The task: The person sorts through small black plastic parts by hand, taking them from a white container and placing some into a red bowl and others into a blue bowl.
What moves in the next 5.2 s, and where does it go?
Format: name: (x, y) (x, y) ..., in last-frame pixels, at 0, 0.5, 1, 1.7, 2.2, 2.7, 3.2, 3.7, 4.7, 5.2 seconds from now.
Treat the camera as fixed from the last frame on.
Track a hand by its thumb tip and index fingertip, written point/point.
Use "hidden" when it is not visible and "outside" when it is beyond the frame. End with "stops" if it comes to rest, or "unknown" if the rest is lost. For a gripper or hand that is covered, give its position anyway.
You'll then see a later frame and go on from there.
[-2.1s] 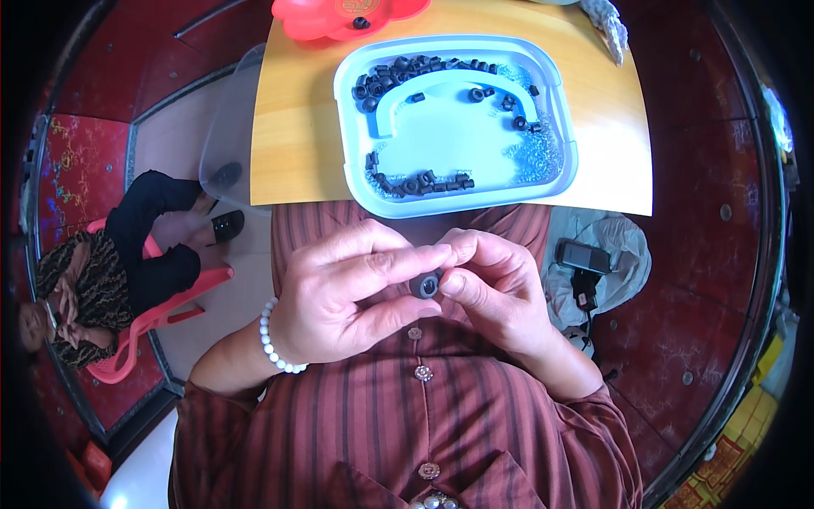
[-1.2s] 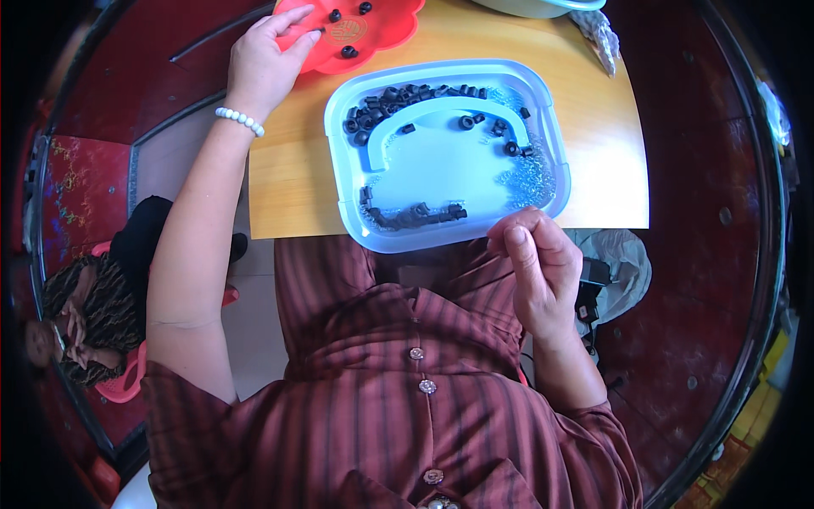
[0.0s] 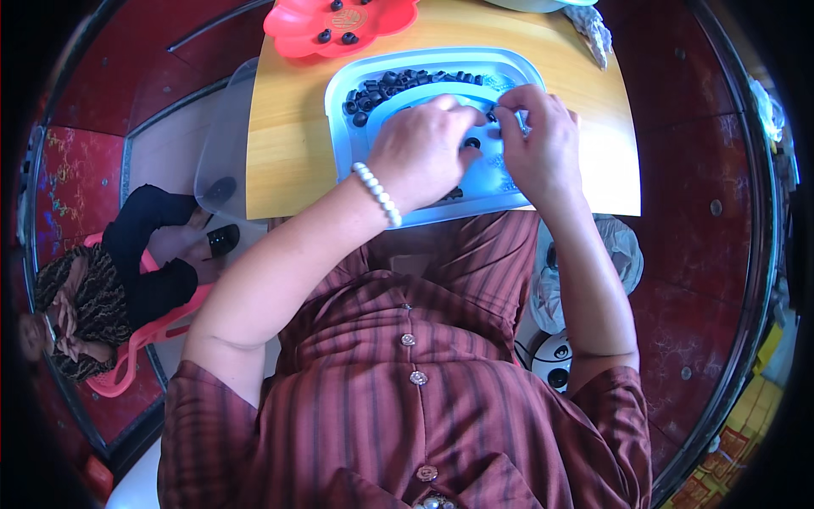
black plastic cap: (472, 145) (451, 197) (407, 246) (401, 237) (381, 212) (399, 236) (410, 248) (409, 257) (416, 314) (414, 306)
small black plastic insert: hidden (433, 123) (433, 123) (433, 123) (451, 117) (441, 214) (435, 241) (428, 258) (433, 315) (433, 307)
left hand: (469, 144)/(474, 125) (439, 195)/(453, 175) (390, 234)/(403, 216) (381, 226)/(396, 212) (361, 215)/(386, 184) (377, 237)/(402, 201) (383, 250)/(403, 214) (396, 264)/(410, 228) (411, 336)/(420, 291) (417, 333)/(419, 279)
right hand: (510, 110)/(510, 105) (510, 191)/(509, 173) (439, 263)/(440, 247) (424, 229)/(427, 213) (464, 123)/(467, 118) (466, 202)/(447, 186) (463, 236)/(447, 212) (449, 255)/(435, 232) (452, 310)/(421, 282) (449, 298)/(408, 280)

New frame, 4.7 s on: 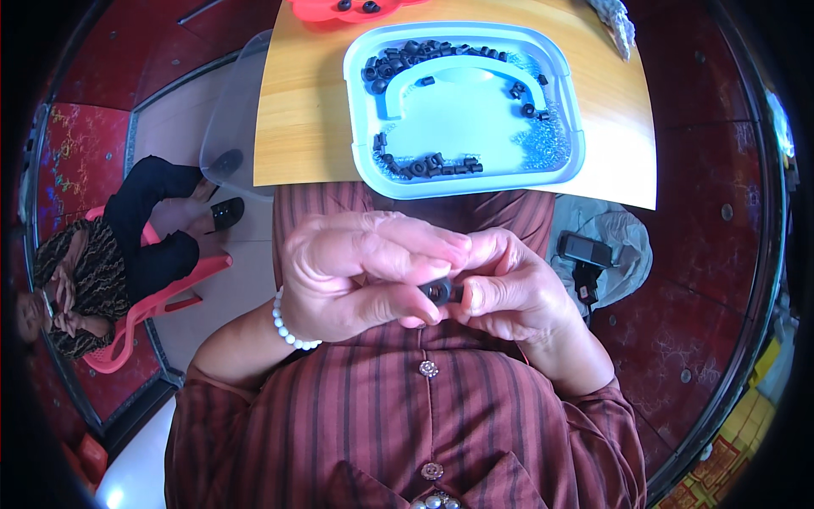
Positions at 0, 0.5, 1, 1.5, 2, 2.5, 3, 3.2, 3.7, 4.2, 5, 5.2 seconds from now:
black plastic cap: (435, 290) (434, 281) (448, 284) (350, 16) outside outside outside outside outside outside outside hidden
black plastic cap: hidden hidden hidden (380, 87) (380, 87) (380, 87) (380, 87) (378, 91) (375, 101) (370, 115) (388, 190) (388, 196)
left hand: (429, 314)/(441, 265) (436, 311)/(442, 251) (458, 302)/(467, 251) (355, 34)/(357, 4) outside (423, 86)/(431, 75) (360, 66)/(362, 60) (380, 83)/(386, 75) (377, 78)/(381, 73) (360, 117)/(383, 96) (361, 190)/(389, 161) (366, 198)/(394, 164)
right hand: (474, 287)/(442, 255) (471, 274)/(427, 252) (484, 277)/(427, 250) (490, 201)/(489, 179) (531, 145)/(531, 133) (507, 149)/(507, 134) (444, 117)/(439, 104) (460, 124)/(451, 111) (500, 120)/(498, 109) (477, 140)/(481, 136) (485, 132)/(486, 124) (495, 131)/(488, 115)

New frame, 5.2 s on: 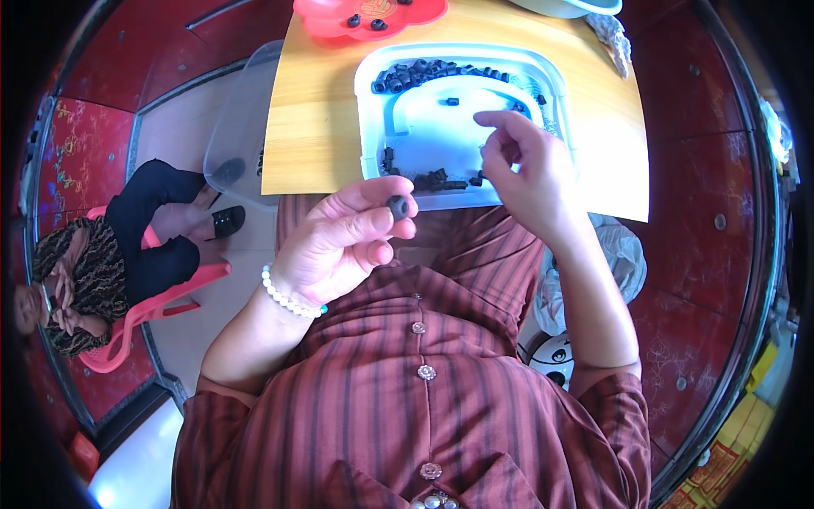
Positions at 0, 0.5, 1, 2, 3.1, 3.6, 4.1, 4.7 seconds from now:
black plastic cap: (398, 206) (421, 235) (408, 224) (384, 203) (405, 215) (410, 228) (412, 236) (413, 248)
small black plastic insert: hidden hidden hidden (448, 168) (450, 205) (438, 232) (435, 237) (434, 250)
left hand: (377, 207)/(404, 176) (423, 248)/(421, 216) (415, 282)/(420, 273) (365, 210)/(382, 176) (384, 223)/(404, 187) (390, 236)/(409, 202) (406, 245)/(416, 213) (404, 259)/(417, 229)
right hand: (497, 148)/(490, 133) (453, 236)/(454, 228) (435, 291)/(434, 259) (467, 162)/(462, 158) (473, 206)/(459, 186) (456, 230)/(448, 219) (448, 240)/(445, 224) (447, 257)/(442, 233)

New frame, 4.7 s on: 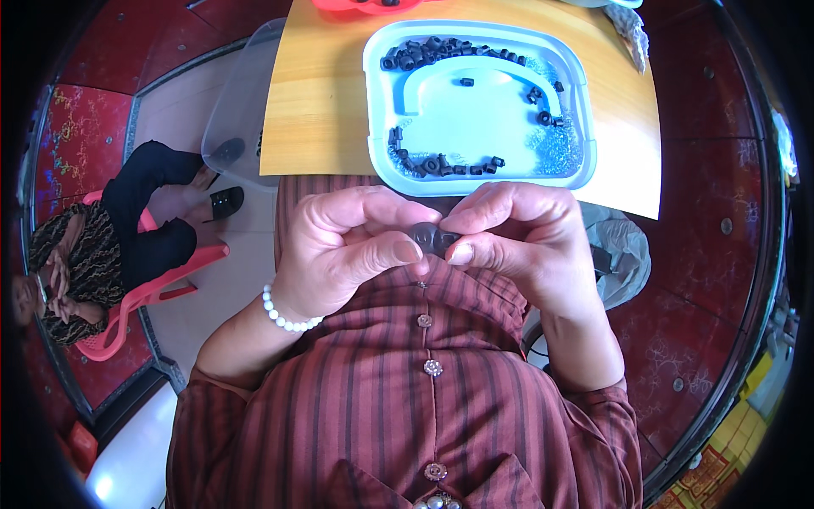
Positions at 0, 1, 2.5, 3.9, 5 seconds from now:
black plastic cap: (425, 238) (444, 307) (476, 222) (453, 342) (456, 318)
left hand: (415, 249)/(429, 216) (441, 325)/(457, 281) (438, 207)/(484, 202) (438, 343)/(442, 313) (440, 308)/(494, 279)
right hand: (462, 248)/(457, 223) (471, 303)/(446, 277) (458, 242)/(475, 194) (456, 359)/(471, 324) (478, 313)/(461, 302)

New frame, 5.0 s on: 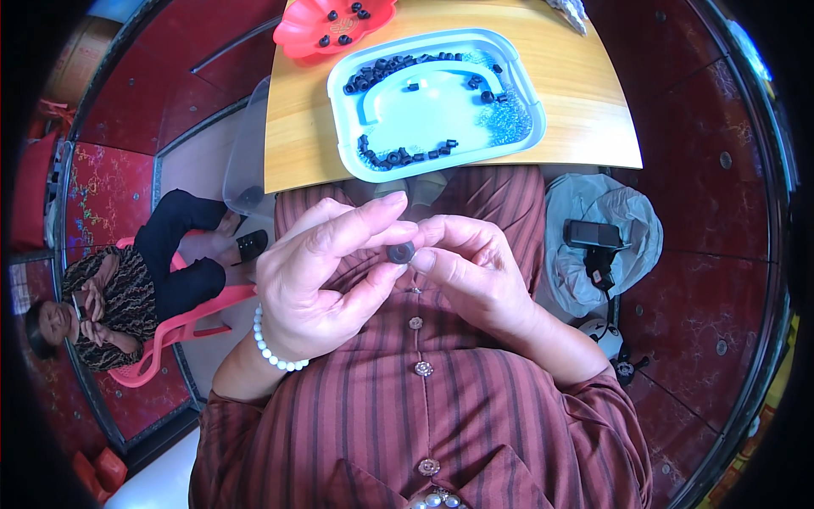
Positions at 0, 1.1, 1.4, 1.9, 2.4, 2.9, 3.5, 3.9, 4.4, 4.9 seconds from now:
black plastic cap: (399, 252) (522, 134) (541, 115) hidden hidden hidden hidden hidden hidden hidden
left hand: (390, 251)/(398, 191) (405, 240)/(441, 205) (398, 229)/(405, 199) (334, 215)/(340, 200) (360, 226)/(368, 214) (348, 271)/(361, 268) (391, 301)/(392, 281) (382, 273)/(381, 260) (393, 278)/(388, 275) (390, 280)/(396, 276)
right hand: (423, 250)/(409, 244) (426, 227)/(414, 227) (540, 116)/(541, 110) (785, 188)/(789, 184) unknown

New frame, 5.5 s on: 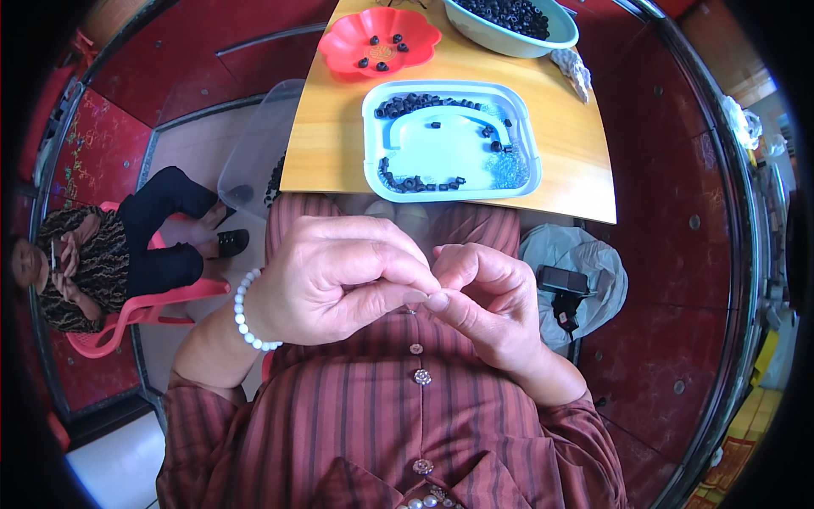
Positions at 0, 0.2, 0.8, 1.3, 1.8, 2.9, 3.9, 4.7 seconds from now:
left hand: (428, 290)/(429, 284) (425, 303)/(427, 296) (427, 304)/(426, 297) (407, 258)/(410, 259) (392, 107)/(398, 94) (380, 131)/(389, 115) (380, 120)/(389, 107) (387, 121)/(403, 108)
right hand: (433, 295)/(443, 297) (429, 303)/(440, 305) (437, 308)/(441, 307) (412, 298)/(420, 303) (471, 115)/(469, 105) (450, 122)/(445, 106) (445, 130)/(440, 112) (450, 120)/(450, 114)

